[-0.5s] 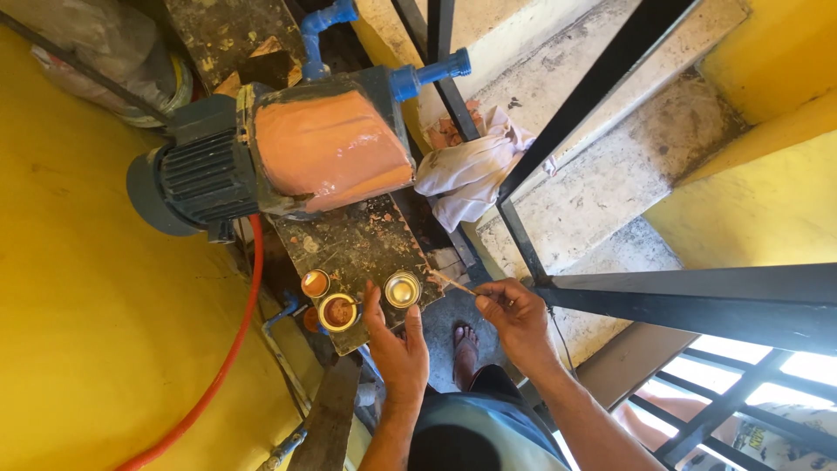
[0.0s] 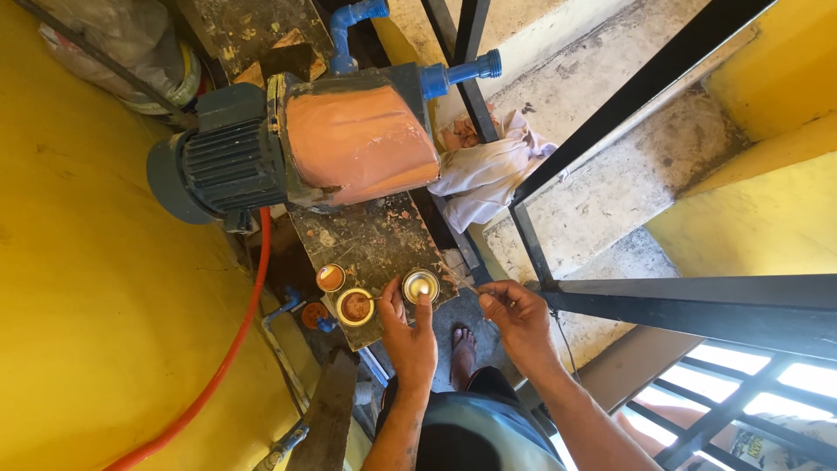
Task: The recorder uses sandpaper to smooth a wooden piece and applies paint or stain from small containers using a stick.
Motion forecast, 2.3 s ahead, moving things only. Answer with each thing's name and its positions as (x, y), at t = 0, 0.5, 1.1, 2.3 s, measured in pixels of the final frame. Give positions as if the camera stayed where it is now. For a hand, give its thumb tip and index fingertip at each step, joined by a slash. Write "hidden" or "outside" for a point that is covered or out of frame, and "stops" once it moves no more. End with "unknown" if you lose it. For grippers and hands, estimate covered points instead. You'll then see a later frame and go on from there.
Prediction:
thin paint-stained stick: (462, 280) (459, 278) (445, 264) (444, 259)
left hand: (425, 295)/(397, 278) (417, 291)/(405, 277) (408, 285)/(404, 272) (408, 281)/(408, 265)
right hand: (481, 300)/(479, 294) (472, 290)/(464, 286) (431, 274)/(446, 256) (431, 287)/(449, 251)

